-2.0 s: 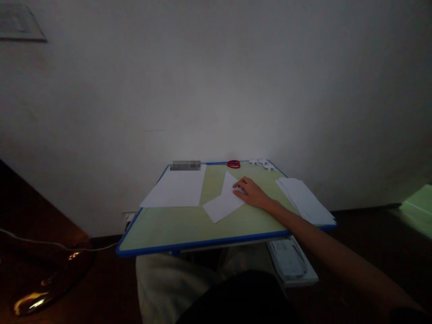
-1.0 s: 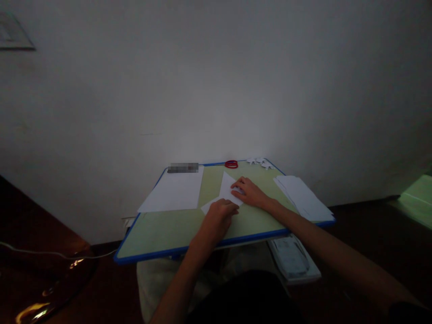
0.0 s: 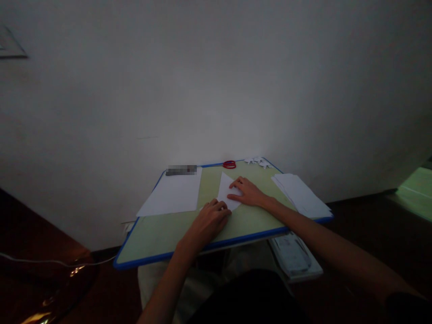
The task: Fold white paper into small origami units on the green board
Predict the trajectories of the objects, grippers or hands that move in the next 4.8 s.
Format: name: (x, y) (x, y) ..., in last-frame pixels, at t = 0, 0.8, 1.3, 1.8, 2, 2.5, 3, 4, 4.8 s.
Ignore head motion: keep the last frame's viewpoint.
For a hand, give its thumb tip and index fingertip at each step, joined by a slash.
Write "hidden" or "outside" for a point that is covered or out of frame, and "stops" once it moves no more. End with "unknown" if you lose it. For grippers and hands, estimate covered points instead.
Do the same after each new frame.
left hand: (228, 216)/(232, 217) (217, 226)/(221, 229) (211, 230)/(217, 230) (209, 233)/(214, 234) (208, 236)/(214, 233) (209, 237)/(214, 235) (204, 234)/(215, 230) (204, 235)/(215, 228) (206, 237)/(218, 230)
right hand: (229, 197)/(230, 189) (229, 197)/(230, 189) (229, 197)/(230, 189) (229, 197)/(230, 189) (229, 196)/(229, 191) (217, 225)/(213, 224) (215, 225)/(213, 223) (215, 224)/(215, 222) (220, 222)/(218, 222)

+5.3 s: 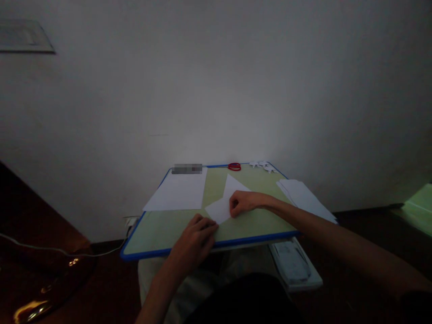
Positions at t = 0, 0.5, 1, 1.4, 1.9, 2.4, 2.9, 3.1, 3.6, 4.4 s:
folded white paper sheet: (229, 201) (232, 200) (232, 202) (231, 199) (230, 200) (230, 201) (231, 200) (230, 201) (235, 216) (230, 213)
left hand: (211, 234)/(223, 228) (211, 234)/(221, 227) (210, 235)/(221, 227) (212, 236)/(222, 229) (212, 236)/(221, 228) (212, 235)/(222, 228) (211, 235)/(221, 228) (214, 237)/(222, 231) (218, 242)/(225, 238) (216, 224)/(202, 219)
right hand: (235, 215)/(233, 215) (252, 203)/(253, 204) (253, 196)/(254, 196) (223, 239)/(219, 230) (232, 227)/(230, 223) (248, 211)/(247, 209) (260, 198)/(261, 200) (253, 207)/(250, 199) (249, 243)/(237, 223) (233, 218)/(228, 209)

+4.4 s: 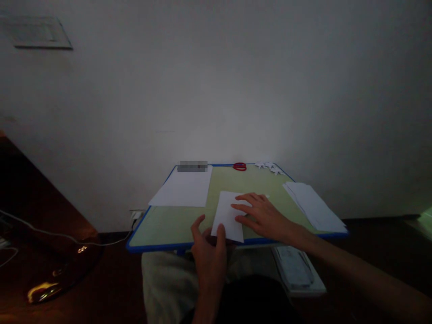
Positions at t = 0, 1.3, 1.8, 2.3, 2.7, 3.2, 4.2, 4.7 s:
left hand: (220, 223)/(206, 217) (218, 235)/(216, 224) stops
right hand: (237, 218)/(232, 208) (216, 212)/(222, 212) (222, 202)/(229, 202) (229, 193)/(234, 193) (235, 184)/(239, 185) (226, 218)/(216, 212) (239, 202)/(229, 197) (242, 191)/(234, 187)

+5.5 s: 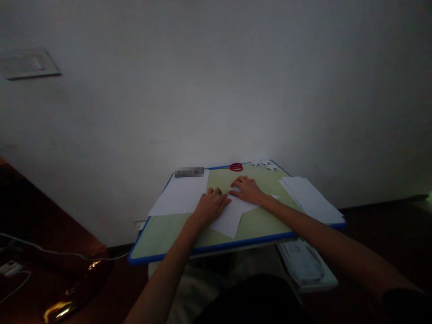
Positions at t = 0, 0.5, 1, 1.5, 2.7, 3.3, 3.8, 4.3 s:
folded white paper sheet: (236, 209) (236, 209) (236, 209) (236, 209) (235, 209) (238, 207) (238, 205) (239, 198)
left hand: (229, 201)/(228, 197) (229, 201)/(229, 198) (224, 204)/(226, 205) (217, 216)/(221, 214) (209, 239)/(211, 233) (228, 222)/(225, 210) (239, 222)/(232, 202) (223, 206)/(229, 197)
right hand: (229, 193)/(231, 187) (229, 193)/(230, 191) (229, 190)/(233, 193) (229, 190)/(233, 193) (229, 190)/(232, 193) (239, 177)/(234, 175) (237, 182)/(234, 181) (243, 203)/(233, 186)

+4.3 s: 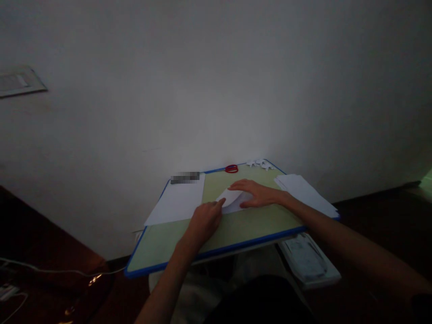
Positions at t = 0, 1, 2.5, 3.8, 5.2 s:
folded white paper sheet: (234, 201) (238, 200) (233, 211) (231, 202) (231, 205)
left hand: (219, 211)/(225, 200) (232, 212)/(229, 201) (226, 187)/(226, 182) (229, 184)/(230, 186) (228, 184)/(231, 186)
right hand: (239, 206)/(228, 189) (253, 193)/(247, 186) (231, 185)/(229, 183) stops

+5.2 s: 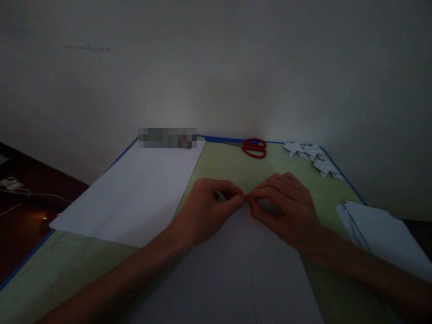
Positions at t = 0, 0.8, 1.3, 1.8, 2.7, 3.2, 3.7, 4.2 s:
folded white paper sheet: (236, 270) (243, 276) (234, 281) (240, 274) (244, 269) stops
left hand: (243, 198)/(249, 204) (242, 221)/(250, 200) (243, 229)/(249, 205) stops
right hand: (250, 200)/(248, 203) (255, 178)/(246, 173) (255, 231)/(244, 198) (253, 241)/(245, 197) stops

